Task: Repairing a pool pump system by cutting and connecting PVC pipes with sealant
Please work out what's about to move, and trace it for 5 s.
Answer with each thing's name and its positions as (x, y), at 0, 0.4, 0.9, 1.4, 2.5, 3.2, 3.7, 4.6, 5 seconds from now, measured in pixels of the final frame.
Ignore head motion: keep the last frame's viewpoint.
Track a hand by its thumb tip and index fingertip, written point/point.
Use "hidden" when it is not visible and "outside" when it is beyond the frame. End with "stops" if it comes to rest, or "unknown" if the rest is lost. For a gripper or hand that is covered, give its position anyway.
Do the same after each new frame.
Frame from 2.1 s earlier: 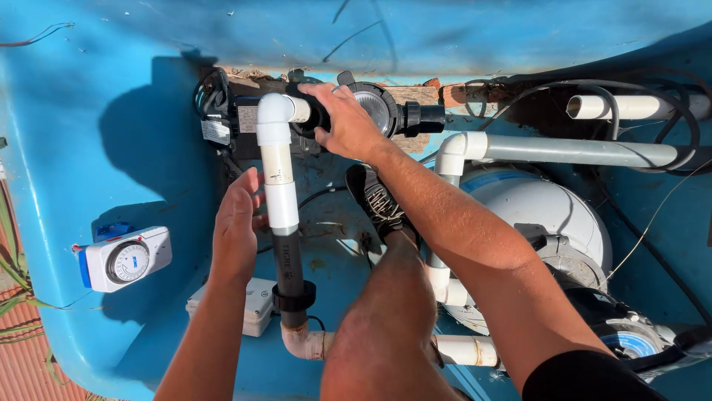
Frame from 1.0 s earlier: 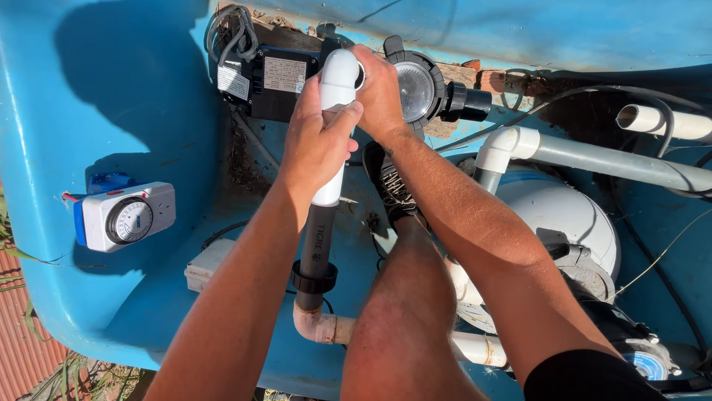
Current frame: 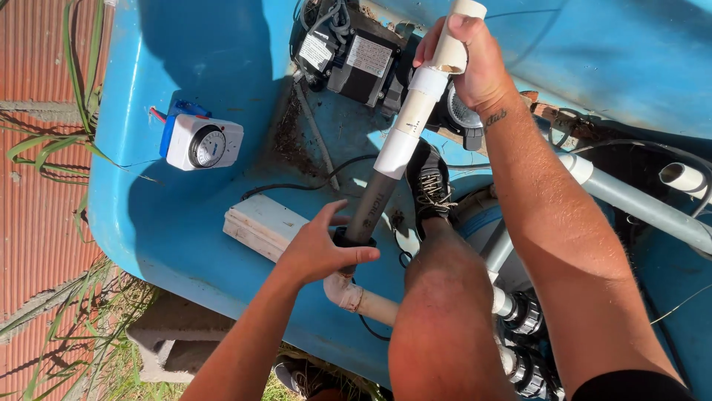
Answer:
short white PVC pipe piece: (455, 41) (454, 38) (460, 32) (489, 45) (458, 60) (467, 190) (464, 254) (300, 317) (301, 312)
black union nut: (354, 242) (379, 184) (431, 73) (429, 50) (424, 55) (350, 267) (345, 271) (335, 279) (335, 279)
black pool pump: (389, 80) (389, 80) (389, 80) (389, 80) (389, 80) (389, 80) (389, 80) (423, 85) (422, 84)
left hand: (376, 251)/(345, 200) (404, 205)/(372, 162) (460, 85)/(414, 51) (465, 19)/(423, 69) (429, 30)/(435, 17) (380, 258)/(354, 237) (387, 286)/(386, 245) (330, 306)/(304, 291) (326, 307)/(305, 293)
right hand: (452, 27)/(428, 57) (447, 27)/(423, 57) (455, 16)/(425, 48) (465, 61)/(487, 14) (435, 82)/(439, 44) (460, 182)/(459, 174) (435, 274)/(453, 223) (499, 147)/(506, 112) (497, 154)/(502, 118)

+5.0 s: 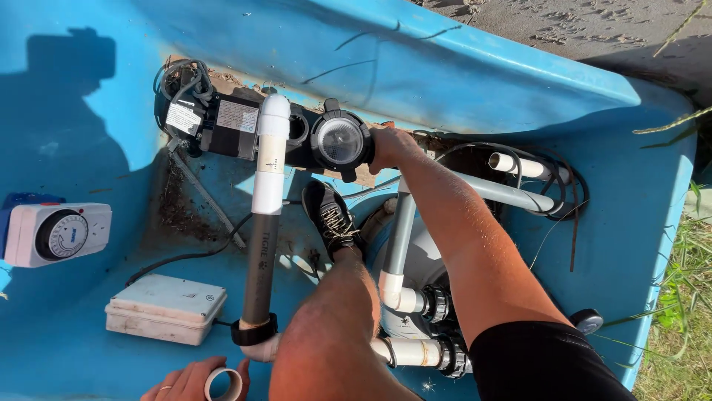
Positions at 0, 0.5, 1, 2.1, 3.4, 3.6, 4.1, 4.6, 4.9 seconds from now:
short white PVC pipe piece: (224, 385) (227, 389) (226, 389) (222, 391) outside outside outside outside outside
black pool pump: (296, 129) (295, 125) (297, 130) (303, 133) (273, 120) stops
left hand: (251, 369)/(224, 363) (252, 367)/(226, 365) (249, 362)/(224, 363) (247, 367)/(222, 368) outside/(104, 398) outside outside outside outside
right hand: (374, 174)/(370, 145) (369, 172)/(373, 143) (369, 173)/(373, 137) (347, 175)/(346, 178) outside outside outside outside outside

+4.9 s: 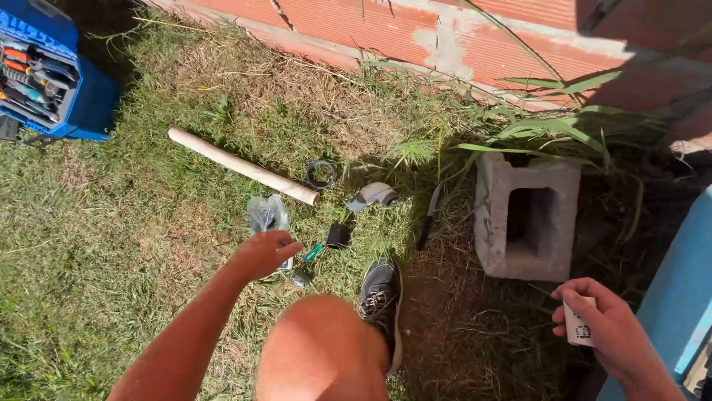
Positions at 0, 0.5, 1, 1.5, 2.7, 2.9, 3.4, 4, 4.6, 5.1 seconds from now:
short white PVC pipe piece: (580, 321) (455, 272) (429, 264) (383, 231) (391, 219) stops
small white sealant bottle: (285, 264) (285, 264) (288, 261) (303, 263) (478, 201) (485, 239) (462, 244) (503, 259) (504, 262) (494, 263)
red bottle cap: hidden hidden hidden hidden hidden hidden (400, 238) (502, 249) (502, 252) (484, 250)
left hand: (302, 247)/(294, 254) (327, 300)/(323, 295) (286, 260)/(259, 262) (304, 266)/(300, 256) outside outside (404, 253)/(407, 237) (508, 267)/(500, 250) (502, 270)/(504, 242) (490, 266)/(502, 250)
right hand: (567, 289)/(555, 295) (425, 265)/(436, 265) (401, 265)/(410, 248) (367, 238)/(369, 218) (469, 256)/(464, 241) (484, 259)/(477, 232) (451, 257)/(457, 237) (492, 263)/(499, 241) (491, 270)/(499, 244) (480, 270)/(488, 239)

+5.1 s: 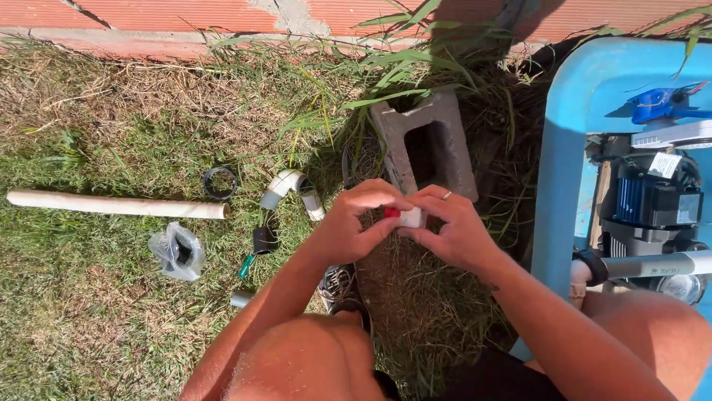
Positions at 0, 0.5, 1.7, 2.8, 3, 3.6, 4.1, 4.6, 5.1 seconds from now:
short white PVC pipe piece: (313, 205) (313, 205) (313, 205) (265, 220) (256, 223) (270, 227) stops
small white sealant bottle: (411, 217) (406, 212) (319, 280) (292, 232) (260, 234) (278, 225) (273, 248) (271, 263) (257, 187)
red bottle cap: (392, 212) (394, 206) (305, 280) (287, 231) (249, 230) (270, 217) (268, 239) (267, 261) (247, 181)
black pipe coupling: (265, 239) (265, 239) (265, 239) (235, 237) (223, 233) (223, 229) (223, 229) (223, 229) hidden
clear plastic bag with fitting: (178, 251) (178, 251) (178, 251) (178, 251) (178, 251) (178, 251) (209, 231) (200, 238) (200, 238)
short grey PVC pipe piece: (241, 299) (241, 299) (241, 299) (241, 299) (241, 299) (241, 299) (241, 299) (242, 301) (219, 223)
left hand: (402, 225)/(408, 204) (400, 232)/(387, 163) (314, 290)/(315, 276) (243, 261)/(226, 243) (236, 246)/(231, 239) (184, 260)/(153, 236) (227, 244)/(207, 241) (254, 304)/(240, 294) (232, 231)/(223, 212)
right hand: (399, 230)/(396, 197) (395, 229)/(394, 198) (324, 292)/(313, 287) (284, 241)/(286, 224) (251, 242)/(252, 224) (266, 241)/(273, 224) (268, 257)/(272, 242) (272, 269)/(268, 259) (254, 192)/(245, 180)

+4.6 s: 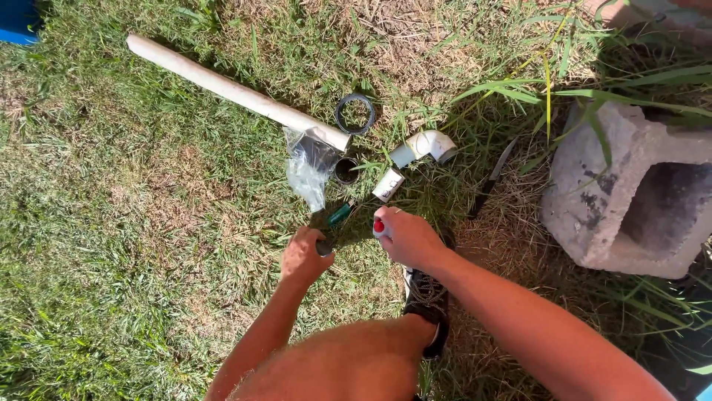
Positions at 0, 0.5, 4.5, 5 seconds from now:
small white sealant bottle: (383, 231) (404, 141) (384, 157) (384, 157)
red bottle cap: (378, 226) (405, 131) hidden (385, 169)
short grey PVC pipe piece: (323, 247) (349, 165) hidden hidden
left hand: (335, 257)/(323, 239) (360, 181)/(358, 155) unknown
right hand: (382, 238)/(380, 224) (407, 148)/(403, 129) unknown

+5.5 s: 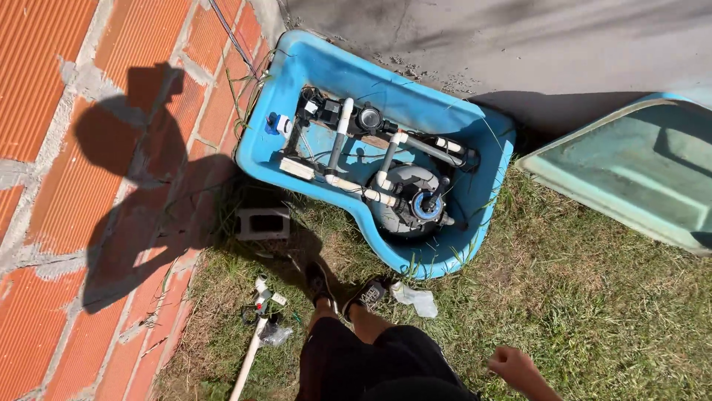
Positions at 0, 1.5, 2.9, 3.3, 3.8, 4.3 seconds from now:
long white PVC pipe: (248, 360) (248, 360) (310, 234) (369, 212) (384, 187) (377, 119)
right hand: (488, 364)/(500, 370) (327, 225)/(331, 221) (317, 232)/(316, 221) (446, 210)/(437, 214) (457, 204)/(452, 202) (492, 171)/(513, 170)

